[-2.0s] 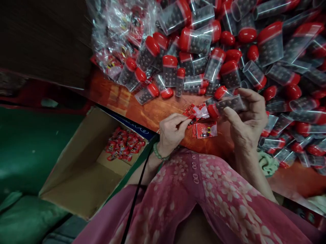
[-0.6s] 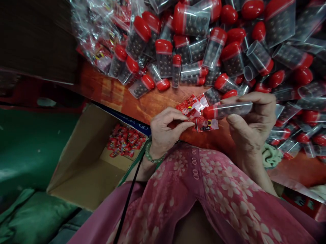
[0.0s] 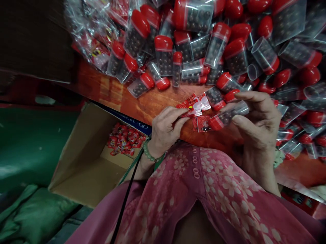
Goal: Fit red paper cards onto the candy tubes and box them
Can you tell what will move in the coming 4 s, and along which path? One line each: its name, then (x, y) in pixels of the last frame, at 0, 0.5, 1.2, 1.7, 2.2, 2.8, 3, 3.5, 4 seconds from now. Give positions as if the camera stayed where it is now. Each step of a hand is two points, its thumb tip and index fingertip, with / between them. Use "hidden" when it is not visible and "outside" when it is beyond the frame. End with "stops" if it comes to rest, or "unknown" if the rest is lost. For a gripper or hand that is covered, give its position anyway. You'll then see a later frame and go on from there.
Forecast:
clear candy tube with red cap: (229, 115) (229, 110) (206, 119) (207, 121) (205, 118) (204, 121) (209, 117) (211, 112) (202, 107)
red printed sleeve card: (185, 115) (183, 119) (185, 122) (187, 126) (188, 124) (188, 121) (189, 117) (189, 106) (189, 103)
left hand: (188, 118)/(189, 114) (187, 121)/(184, 119) (191, 125)/(188, 122) (195, 131)/(193, 129) (199, 127)/(198, 125) (198, 122)/(196, 121) (185, 122)/(188, 94) (203, 108)/(204, 113) (208, 107)/(210, 105)
right hand: (229, 120)/(238, 95) (230, 115)/(238, 95) (207, 123)/(209, 112) (206, 123)/(206, 112) (204, 121)/(203, 111) (205, 125)/(207, 116) (212, 118)/(214, 111) (212, 119)/(209, 112) (208, 115)/(206, 113)

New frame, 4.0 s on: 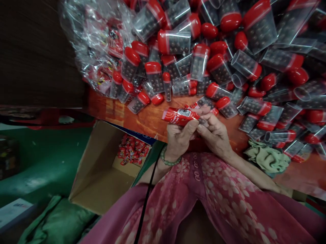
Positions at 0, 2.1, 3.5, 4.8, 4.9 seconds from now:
clear candy tube with red cap: (167, 87) (167, 87) (162, 94) (209, 117) (209, 119)
red printed sleeve card: hidden (184, 118) hidden (180, 128) (180, 129)
right hand: (197, 126)/(197, 123) (193, 124)/(188, 118) (163, 98)/(161, 99) (223, 121)/(226, 106) (222, 123)/(223, 111)

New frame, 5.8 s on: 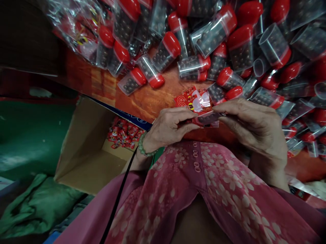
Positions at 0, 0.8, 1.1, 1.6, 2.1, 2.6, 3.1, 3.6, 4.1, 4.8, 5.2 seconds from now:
clear candy tube with red cap: (208, 119) (203, 123) (203, 122) (190, 122) (185, 118) (169, 122) hidden hidden hidden hidden hidden
red printed sleeve card: (188, 122) (190, 123) (194, 124) (185, 122) (184, 118) (167, 121) hidden hidden hidden hidden hidden
crumpled pale green cloth: (270, 159) (270, 159) (270, 159) (270, 159) (270, 159) (270, 159) (254, 146) (271, 143) (270, 151) (284, 159) (284, 159)
left hand: (201, 127)/(200, 120) (205, 130)/(203, 125) (200, 128)/(197, 103) (194, 131)/(190, 115) (192, 127)/(185, 112) (170, 127)/(164, 117) unknown
right hand: (220, 120)/(210, 114) (213, 123)/(207, 114) (214, 126)/(212, 117) (203, 130)/(204, 120) (193, 126)/(193, 115) (194, 137)/(191, 123) (257, 153)/(259, 141) (272, 155)/(262, 153) (269, 149)/(263, 149) (227, 102)/(231, 91) (224, 86)/(229, 71)

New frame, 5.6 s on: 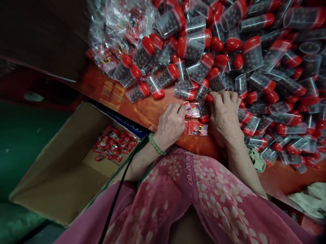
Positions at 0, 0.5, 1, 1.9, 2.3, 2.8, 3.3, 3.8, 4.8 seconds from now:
clear candy tube with red cap: (212, 99) (214, 114) (202, 127) (204, 128) (204, 127) (202, 127) (199, 129) (204, 130) (198, 118)
red printed sleeve card: (185, 108) (185, 118) (187, 127) (186, 130) (186, 129) (188, 127) (187, 129) (188, 127) (178, 105)
left hand: (184, 112)/(184, 112) (191, 119)/(188, 119) (195, 130)/(192, 128) (199, 133)/(195, 129) (199, 133)/(195, 129) (203, 131)/(197, 128) (199, 133)/(195, 131) (199, 131)/(198, 130) (191, 114)/(190, 117)
right hand: (213, 103)/(209, 94) (212, 121)/(211, 108) (203, 132)/(195, 124) (199, 134)/(194, 129) (198, 135)/(195, 129) (197, 136)/(197, 127) (193, 138)/(195, 129) (207, 136)/(204, 130) (197, 123)/(198, 118)

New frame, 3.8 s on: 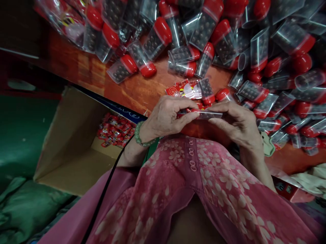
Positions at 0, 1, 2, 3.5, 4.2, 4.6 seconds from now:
clear candy tube with red cap: (207, 115) (198, 100) (193, 90) (179, 97) hidden hidden
red printed sleeve card: (187, 111) (174, 81) (177, 77) (177, 95) hidden hidden
left hand: (200, 115)/(199, 114) (188, 93)/(189, 99) (192, 89)/(201, 95) (185, 108)/(200, 112) unknown
right hand: (210, 121)/(206, 114) (197, 105)/(199, 99) (190, 103)/(196, 97) (181, 113)/(192, 116) (185, 103)/(183, 92) (188, 102)/(183, 98)

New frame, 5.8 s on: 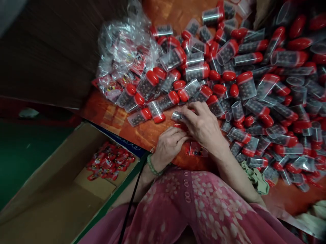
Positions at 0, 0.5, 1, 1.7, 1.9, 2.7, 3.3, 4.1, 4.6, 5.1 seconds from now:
clear candy tube with red cap: (187, 110) (221, 127) (213, 141) (204, 147) (205, 148) (205, 143) (198, 135) (197, 137) (191, 149) (155, 162)
red printed sleeve card: (180, 127) (184, 132) (187, 142) (193, 147) (193, 149) (189, 141) (182, 125) (185, 130) (187, 147) (154, 163)
left hand: (188, 136)/(188, 137) (188, 135)/(187, 136) (196, 144)/(191, 142) (196, 150)/(198, 142) (199, 153)/(199, 146) (187, 147)/(187, 118) (192, 133)/(190, 131) (198, 140)/(202, 140) (197, 163)/(201, 159) (169, 171)/(171, 165)
right hand: (183, 117)/(181, 116) (223, 130)/(225, 123) (215, 147)/(216, 139) (208, 153)/(202, 148) (206, 152)/(202, 147) (208, 143)/(207, 137) (201, 142)/(202, 134) (193, 149)/(200, 143) (184, 175)/(198, 157) (175, 196)/(185, 177)

